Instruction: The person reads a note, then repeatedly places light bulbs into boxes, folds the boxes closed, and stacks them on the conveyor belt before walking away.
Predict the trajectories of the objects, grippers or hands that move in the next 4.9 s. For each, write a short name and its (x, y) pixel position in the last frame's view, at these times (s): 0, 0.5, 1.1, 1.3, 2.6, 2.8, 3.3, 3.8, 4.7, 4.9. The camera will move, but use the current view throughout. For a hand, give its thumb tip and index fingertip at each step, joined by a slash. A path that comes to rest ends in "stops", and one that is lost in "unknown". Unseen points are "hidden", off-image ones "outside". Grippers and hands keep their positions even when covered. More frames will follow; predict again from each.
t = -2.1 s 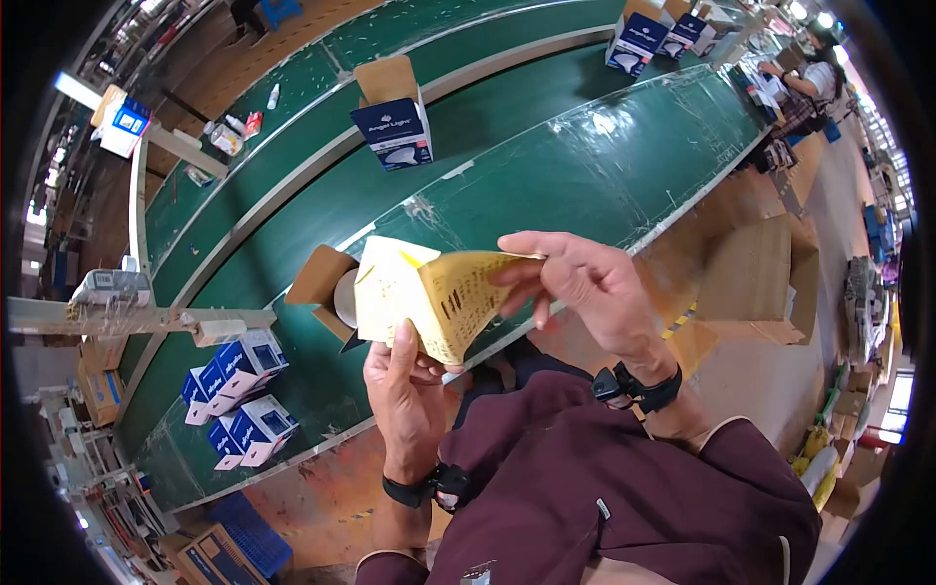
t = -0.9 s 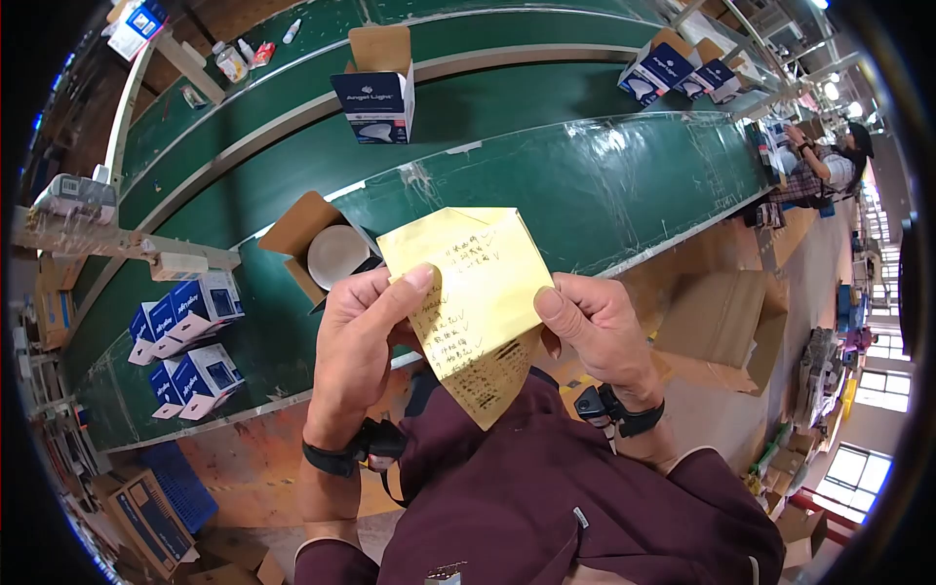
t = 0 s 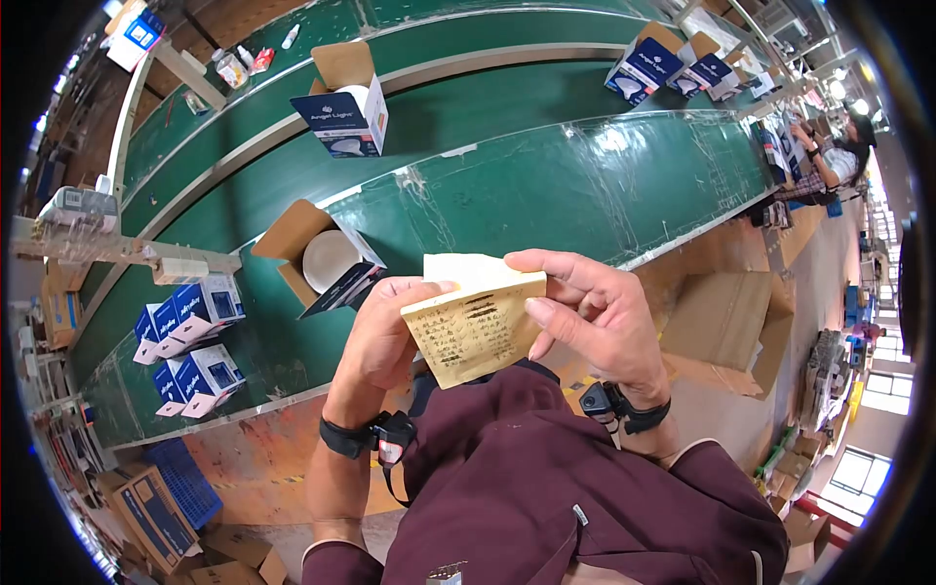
yellow handwritten paper note: (472, 319) (480, 328) (539, 226) stops
blue and white light bulb box: (326, 260) (326, 260) (326, 260) (316, 262) (372, 324) (397, 339) (411, 316) (347, 318) (346, 310) (352, 316)
blue and white light bulb box: (347, 111) (347, 111) (347, 111) (347, 111) (399, 126) (504, 157) (510, 169) stops
left hand: (438, 281)/(466, 292) (436, 284)/(466, 302) (332, 306)/(310, 285) (340, 295)/(339, 291) (392, 91)/(382, 90) (536, 136)/(530, 130) (354, 281)/(350, 289) (351, 291)/(356, 307) (357, 312)/(373, 316) (371, 321)/(373, 325)
right hand: (536, 307)/(511, 258) (528, 278)/(511, 269) (442, 253)/(429, 217) (370, 265)/(344, 226) (377, 311)/(363, 297) (400, 312)/(381, 296) (362, 270)/(349, 263) (373, 324)/(346, 279) (376, 335)/(348, 290) (384, 334)/(361, 295)

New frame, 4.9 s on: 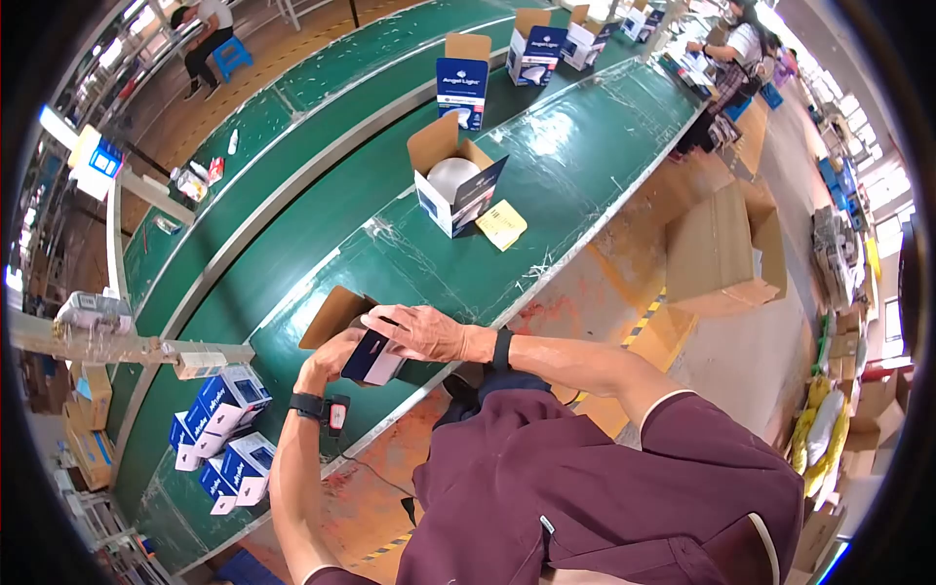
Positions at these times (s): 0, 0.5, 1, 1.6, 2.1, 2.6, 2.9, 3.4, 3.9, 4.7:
blue and white light bulb box: (363, 344) (363, 339) (354, 339) (359, 344) (371, 343) (371, 339) (363, 340) (368, 338) (376, 342) (379, 332)
left hand: (381, 346)/(385, 352) (360, 339)/(365, 335) (404, 382)/(359, 338) (387, 380)/(376, 376) (388, 383)/(382, 379) (391, 383)/(391, 347) (392, 384)/(394, 354) (393, 384)/(376, 355) (390, 391)/(380, 360) (367, 344)/(363, 346)
right hand: (396, 353)/(363, 316) (384, 345)/(375, 324) (373, 339)/(362, 319) (400, 359)/(405, 350) (398, 304)/(387, 275) (388, 329)/(382, 301) (386, 363)/(363, 343) (400, 358)/(380, 357) (438, 362)/(403, 351) (398, 328)/(393, 295)

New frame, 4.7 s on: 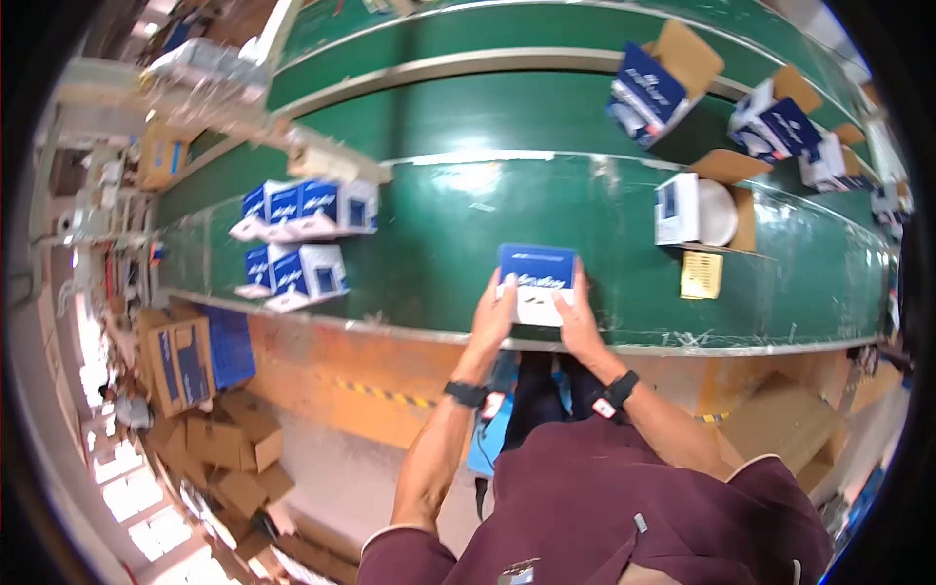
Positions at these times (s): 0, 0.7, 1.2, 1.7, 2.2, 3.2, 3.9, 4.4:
blue and white light bulb box: (535, 284) (413, 286) (312, 269) stops
blue and white light bulb box: (655, 89) (655, 89) (655, 89) (655, 89) (671, 107) (530, 271) (526, 286) (555, 309)
left hand: (514, 281)/(506, 270) (376, 313)/(375, 315) (275, 305)/(287, 299) (497, 121)/(484, 50) (554, 141)/(551, 138) (439, 215)/(453, 191) (533, 269)/(530, 267) (536, 269)/(538, 266)
right hand: (554, 293)/(574, 256) (428, 290)/(453, 256) (327, 285)/(349, 263) (623, 243)/(636, 242) (633, 245)/(666, 196) (525, 297)/(521, 283) (542, 294)/(576, 235) (542, 304)/(570, 256)

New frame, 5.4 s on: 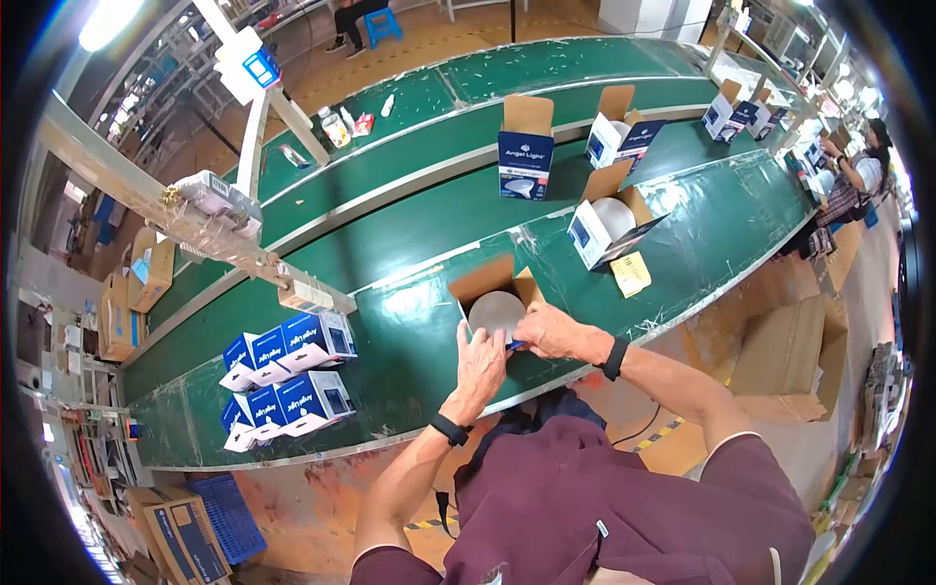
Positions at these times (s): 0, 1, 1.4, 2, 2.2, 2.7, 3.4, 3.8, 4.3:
blue and white light bulb box: (496, 309) (485, 308) (481, 319) (481, 322) (486, 324) (481, 317) (391, 364) (376, 327) (380, 332)
left hand: (508, 351)/(500, 337) (491, 364)/(495, 328) (490, 359)/(490, 336) (485, 364)/(486, 336) (486, 366)/(489, 338) (464, 326)/(452, 322) (426, 359)/(385, 344) (412, 327)/(378, 300) (419, 329)/(384, 303)
right hand: (531, 350)/(519, 338) (508, 306)/(503, 283) (498, 345)/(474, 318) (505, 348)/(490, 344) (525, 360)/(503, 345) (497, 322)/(507, 292) (439, 357)/(432, 363) (459, 362)/(460, 373) (476, 352)/(475, 364)

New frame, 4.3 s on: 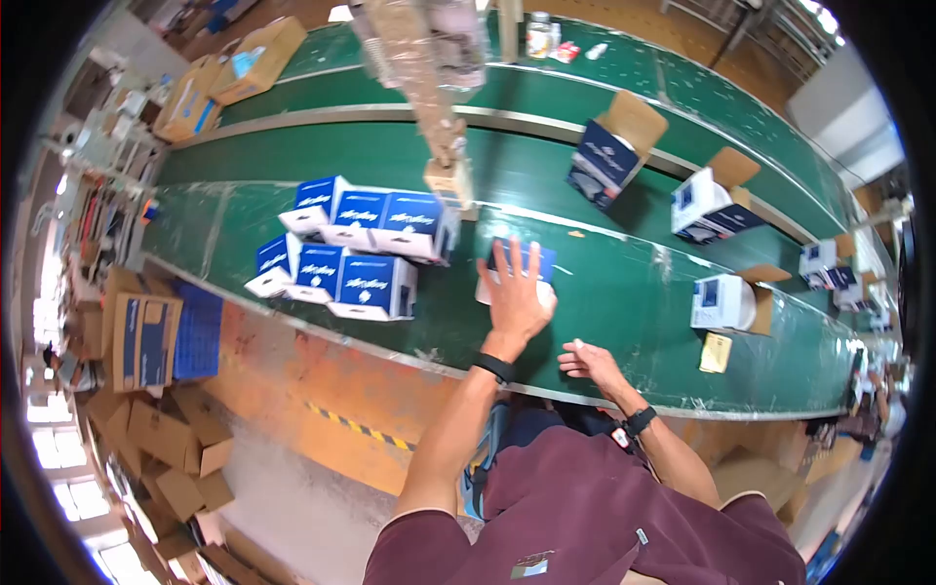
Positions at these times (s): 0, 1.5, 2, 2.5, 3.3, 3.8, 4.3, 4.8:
blue and white light bulb box: (518, 272) (510, 251) stops
blue and white light bulb box: (610, 156) (582, 298) (569, 308) (564, 301) (565, 304) (587, 309) (598, 311) (601, 323)
left hand: (549, 290)/(534, 244) (660, 369)/(658, 339) (649, 303)/(653, 322) (629, 334)/(636, 339) (618, 359)/(608, 355) (633, 278)/(652, 233) (610, 368)/(620, 348) (612, 375)/(610, 366)
right hand: (578, 341)/(564, 348) (708, 295)/(723, 265) (655, 348)/(674, 318) (633, 361)/(679, 322) (638, 367)/(665, 338) (648, 355)/(680, 325) (624, 379)/(643, 359) (631, 383)/(640, 372)

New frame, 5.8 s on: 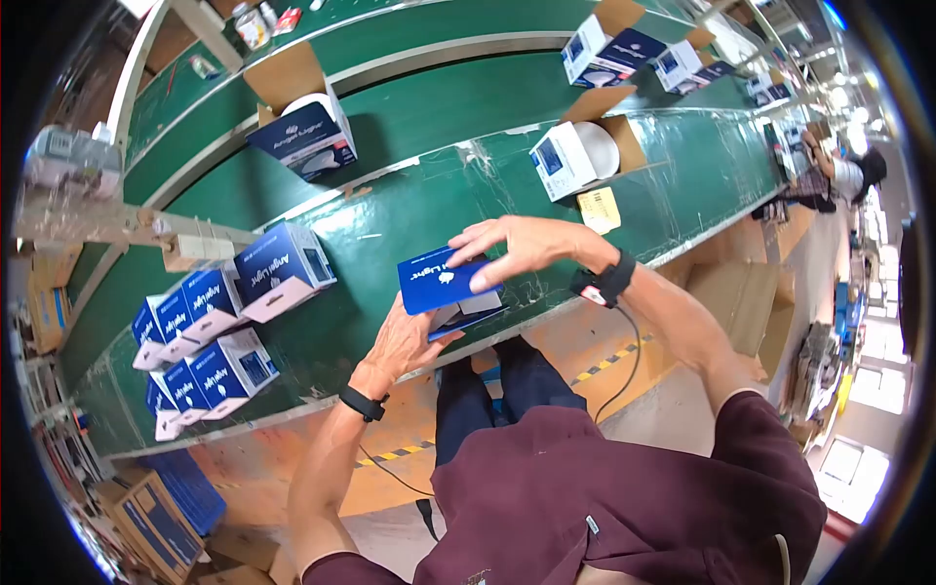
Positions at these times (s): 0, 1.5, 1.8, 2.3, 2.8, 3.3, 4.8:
blue and white light bulb box: (448, 287) (457, 276) (452, 279) (340, 248) stops
blue and white light bulb box: (304, 124) (304, 124) (304, 124) (304, 124) (368, 59) (592, 176) (550, 227)
left hand: (459, 335)/(453, 287) (443, 294)/(414, 282) (430, 290)/(418, 279) (245, 194)/(216, 145) (401, 105)/(390, 108) (558, 181)/(529, 206) (521, 234)/(529, 241)
right hand: (480, 287)/(453, 263) (477, 281)/(479, 232) (473, 283)/(469, 237) (363, 245)/(374, 215) (459, 175)/(476, 137) (557, 214)/(559, 183) (551, 257)/(556, 240)

